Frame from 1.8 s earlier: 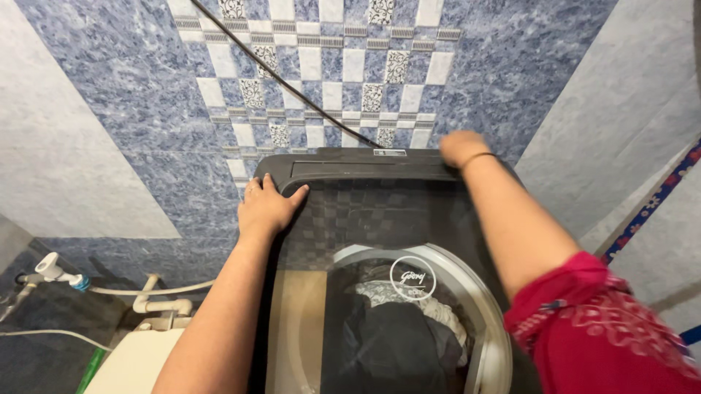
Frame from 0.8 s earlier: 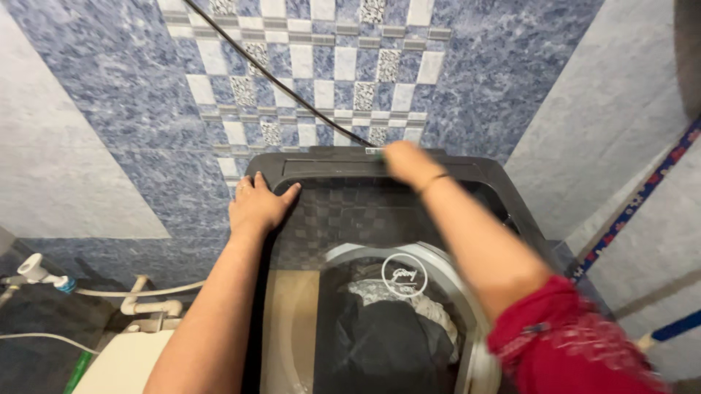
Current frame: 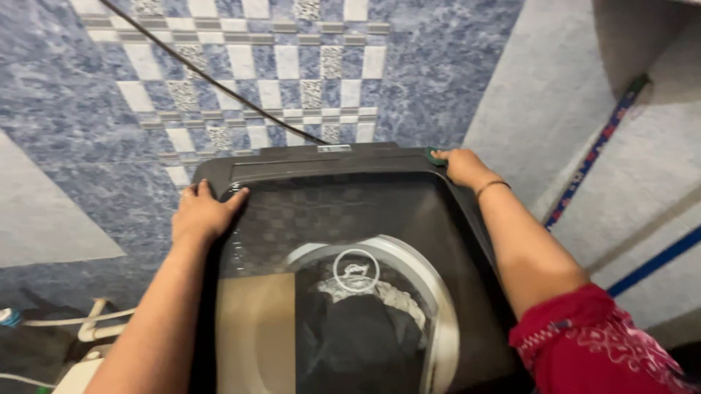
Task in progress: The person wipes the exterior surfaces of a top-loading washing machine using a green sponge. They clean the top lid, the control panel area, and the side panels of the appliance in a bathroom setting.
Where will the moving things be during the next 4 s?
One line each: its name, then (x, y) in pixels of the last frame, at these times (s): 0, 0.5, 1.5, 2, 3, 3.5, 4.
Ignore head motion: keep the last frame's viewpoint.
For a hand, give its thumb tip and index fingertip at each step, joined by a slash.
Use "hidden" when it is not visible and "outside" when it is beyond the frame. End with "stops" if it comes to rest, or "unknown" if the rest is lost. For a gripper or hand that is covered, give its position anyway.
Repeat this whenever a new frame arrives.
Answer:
green scouring sponge: (435, 158) (398, 166) (471, 219) (456, 218) (486, 253) (458, 176) (487, 234)
right hand: (448, 164)/(430, 154) (409, 173)/(390, 160) (498, 233)/(463, 210) (476, 231)/(455, 210) (512, 266)/(480, 241) (473, 189)/(454, 174) (512, 246)/(481, 222)

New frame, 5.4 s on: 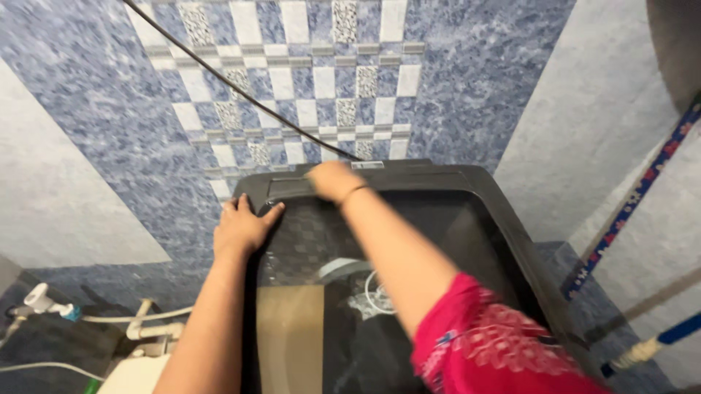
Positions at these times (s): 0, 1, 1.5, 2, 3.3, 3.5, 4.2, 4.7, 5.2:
green scouring sponge: hidden hidden (420, 173) hidden hidden (476, 176) (394, 174) (560, 358) (546, 321)
right hand: (322, 183)/(323, 183) (359, 180)/(351, 177) (428, 178)/(415, 172) (325, 185)/(316, 181) (388, 174)/(384, 173) (480, 180)/(479, 178) (399, 177)/(388, 172) (600, 381)/(550, 342) (568, 361)/(545, 339)

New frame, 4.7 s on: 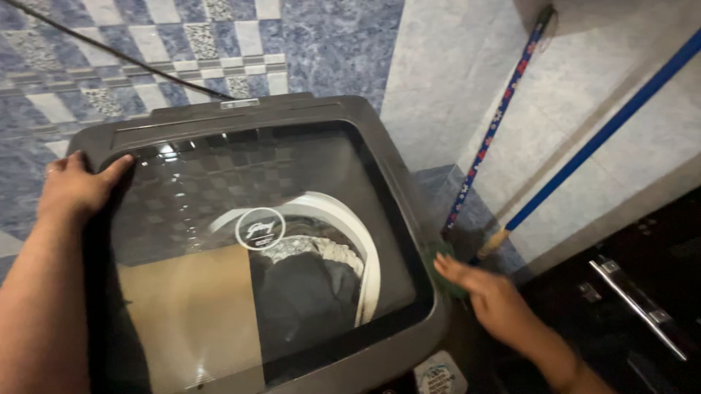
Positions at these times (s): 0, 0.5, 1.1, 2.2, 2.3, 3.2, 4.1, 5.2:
green scouring sponge: (445, 269) (433, 239) (419, 205) (391, 161) (385, 143) (312, 155) (101, 251) outside
right hand: (475, 281)/(436, 257) (457, 268)/(439, 254) (444, 224)/(412, 199) (414, 175)/(386, 153) (403, 155)/(379, 136) (309, 197)/(289, 181) (156, 250)/(116, 257) outside

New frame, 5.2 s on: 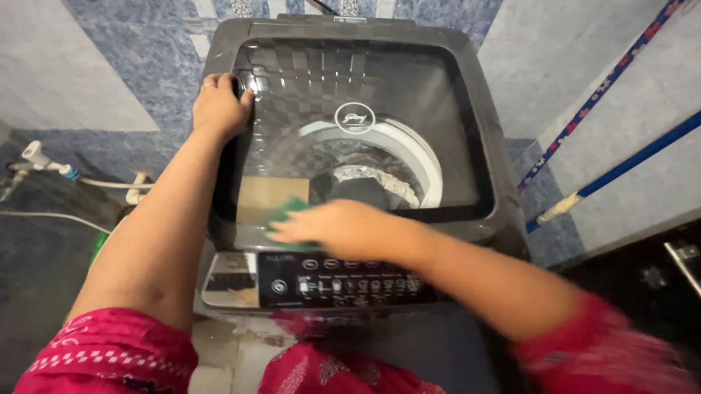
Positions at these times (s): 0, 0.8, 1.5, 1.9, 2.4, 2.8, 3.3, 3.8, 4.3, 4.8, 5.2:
green scouring sponge: (291, 223) (383, 214) (471, 211) (313, 142) (166, 94) (248, 123) (228, 109) (230, 38) (264, 58) (256, 171) (248, 39)
left hand: (251, 93)/(231, 78) (245, 124)/(230, 108) (252, 124)/(238, 109) (284, 128)/(304, 122) (166, 101)/(176, 95) (247, 132)/(244, 119) (232, 131)/(226, 106) (239, 49)/(245, 36) (267, 77)/(270, 56) (241, 184)/(259, 157) (251, 50)/(254, 36)
right hand: (341, 239)/(285, 239) (422, 220)/(375, 225) (509, 212)/(462, 212) (327, 143)/(306, 113) (233, 95)/(229, 64) (223, 84)/(226, 57) (220, 76)/(224, 54) (267, 57)/(266, 45) (301, 82)/(312, 59) (296, 78)/(310, 56) (295, 78)/(309, 57)

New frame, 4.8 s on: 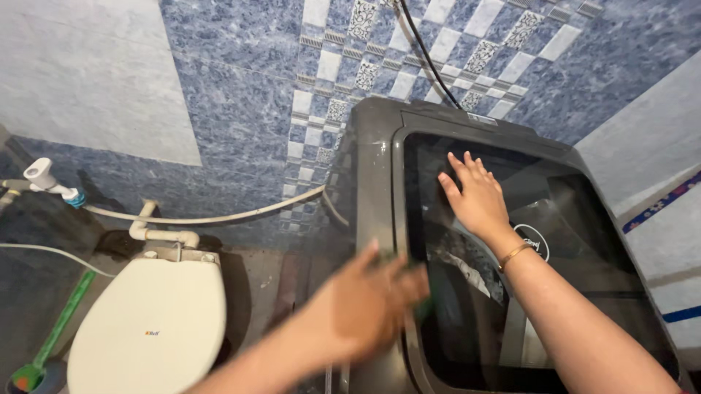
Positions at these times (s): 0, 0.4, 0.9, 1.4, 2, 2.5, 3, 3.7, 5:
green scouring sponge: (414, 290) (386, 121) (377, 138) (392, 339) (388, 356) (363, 386) (348, 197) (363, 135) (348, 175)
left hand: (396, 304)/(415, 271) (392, 135)/(389, 117) (380, 152)/(378, 135) (381, 363)/(397, 317) (372, 392)/(394, 356) outside/(365, 381) (351, 215)/(347, 192) (357, 158)/(358, 145) (349, 193)/(347, 178)
right hand: (441, 178)/(452, 155) (441, 179)/(451, 156) (441, 177)/(451, 154) (439, 172)/(449, 150) (434, 176)/(444, 154) (429, 178)/(436, 156) (433, 171)/(438, 148) (442, 180)/(442, 159) (442, 182)/(441, 161)

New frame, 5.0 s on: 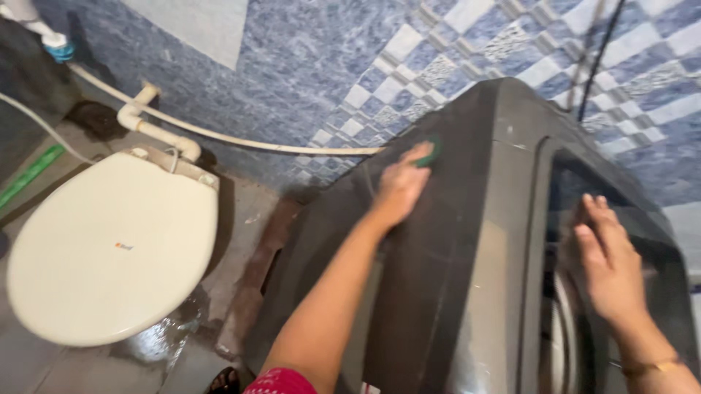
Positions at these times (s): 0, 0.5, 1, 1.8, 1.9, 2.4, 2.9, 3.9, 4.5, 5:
green scouring sponge: (426, 154) (372, 186) (372, 192) (338, 252) (403, 245) (365, 222) (336, 251) (350, 310) (315, 352) (362, 357)
left hand: (419, 177)/(421, 157) (371, 200)/(370, 182) (370, 207)/(370, 188) (343, 264)/(342, 246) (388, 273)/(395, 248) (365, 237)/(364, 220) (345, 248)/(343, 244) (354, 323)/(355, 292) (321, 358)/(322, 330) (355, 393)/(364, 350)
right hand: (583, 229)/(587, 199) (569, 211)/(581, 174) (466, 225)/(453, 222) (475, 218)/(458, 209) (476, 217)/(459, 209) (482, 219)/(464, 209) (486, 223)/(470, 213) (488, 231)/(476, 217) (491, 218)/(473, 204) (488, 212)/(470, 199)

